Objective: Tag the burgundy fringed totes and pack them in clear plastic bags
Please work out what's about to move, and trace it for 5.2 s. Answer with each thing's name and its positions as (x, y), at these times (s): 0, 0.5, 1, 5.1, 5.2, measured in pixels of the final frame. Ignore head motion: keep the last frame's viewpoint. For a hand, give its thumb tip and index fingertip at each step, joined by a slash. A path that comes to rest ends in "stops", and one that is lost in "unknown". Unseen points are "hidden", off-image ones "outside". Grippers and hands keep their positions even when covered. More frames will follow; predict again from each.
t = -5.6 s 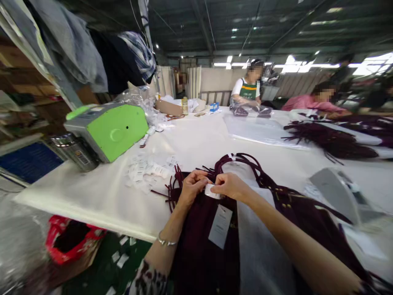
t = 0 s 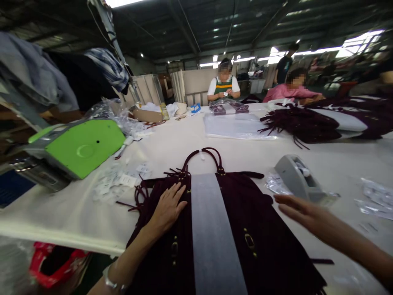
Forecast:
white paper hang tag: hidden hidden hidden (139, 190) (146, 183)
left hand: (184, 201)/(185, 187) (182, 217)/(184, 197) (180, 231)/(181, 206) (136, 165)/(139, 164) (136, 164)/(137, 159)
right hand: (281, 205)/(276, 196) (276, 244)/(277, 216) unknown

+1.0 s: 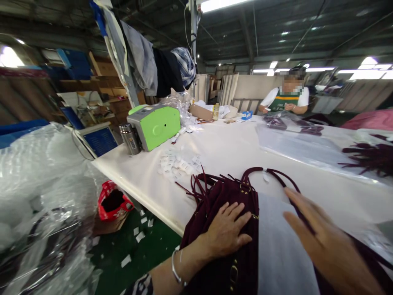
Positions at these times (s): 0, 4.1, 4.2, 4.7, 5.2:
white paper hang tag: hidden (204, 179) (210, 176) (228, 194) (263, 227)
left hand: (253, 242)/(252, 215) (196, 155)/(197, 154) (197, 154)/(197, 149) (194, 145)/(194, 149) (223, 173)/(232, 171)

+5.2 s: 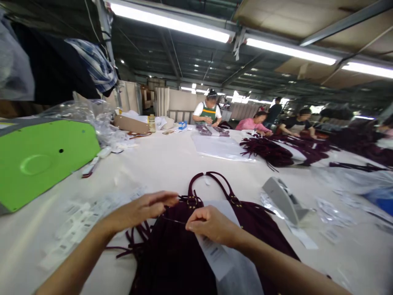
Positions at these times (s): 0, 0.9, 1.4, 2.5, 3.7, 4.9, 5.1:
white paper hang tag: (216, 256) (274, 260) (254, 224) hidden (199, 216) stops
left hand: (164, 209)/(175, 198) (215, 230)/(213, 239) (200, 210)/(198, 217) (186, 205)/(192, 201) (188, 201)/(186, 202) (191, 204)/(192, 205) (192, 204)/(192, 206)
right hand: (191, 226)/(187, 230) (236, 225)/(235, 232) (207, 213)/(203, 214) (194, 201)/(193, 205) (196, 206)/(194, 207) (196, 199)/(195, 203) (195, 201)/(194, 205)

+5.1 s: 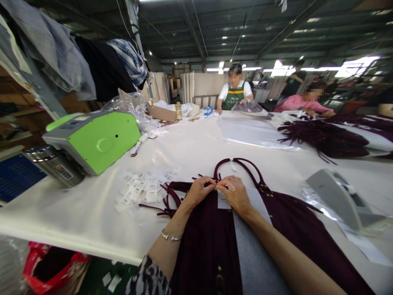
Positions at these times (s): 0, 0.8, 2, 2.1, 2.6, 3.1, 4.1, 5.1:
small tag in clear plastic sleeve: hidden hidden hidden hidden (317, 196) (333, 187) (230, 182) (215, 186)
left hand: (216, 185)/(217, 187) (216, 183)/(216, 185) (220, 189)/(219, 185) (220, 189)/(219, 185) (222, 188)/(219, 184) (221, 179)/(218, 177) (210, 166)/(210, 173) (215, 170)/(211, 172)
right hand: (219, 183)/(219, 186) (217, 182)/(218, 184) (306, 229)/(293, 217) (319, 226)/(305, 217) (320, 202)/(320, 198) (323, 190)/(322, 185) (228, 183)/(226, 181) (213, 185)/(213, 188)

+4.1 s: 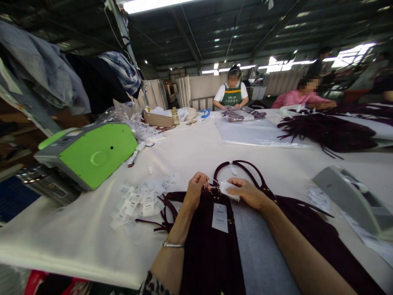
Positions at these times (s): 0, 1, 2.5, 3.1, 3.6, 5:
small tag in clear plastic sleeve: (229, 190) (213, 194) (217, 192) (216, 189) (223, 199) (213, 185)
left hand: (206, 174)/(207, 180) (212, 178)/(209, 179) (211, 191)/(216, 189) (211, 189)/(213, 191) (205, 180)/(205, 179) (213, 182)/(211, 180)
right hand: (227, 191)/(225, 189) (211, 194)/(211, 197) (220, 188)/(223, 190) (219, 189)/(221, 191) (216, 192)/(213, 187) (213, 181)/(216, 187)

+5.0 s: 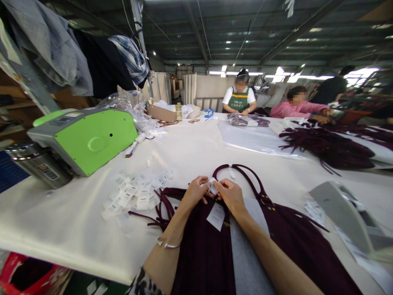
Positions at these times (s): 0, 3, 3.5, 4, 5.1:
burgundy fringed tote with white paper band: (252, 247) hidden (365, 186) stops
burgundy fringed tote with white paper band: hidden (238, 266) (238, 266) (238, 266) outside

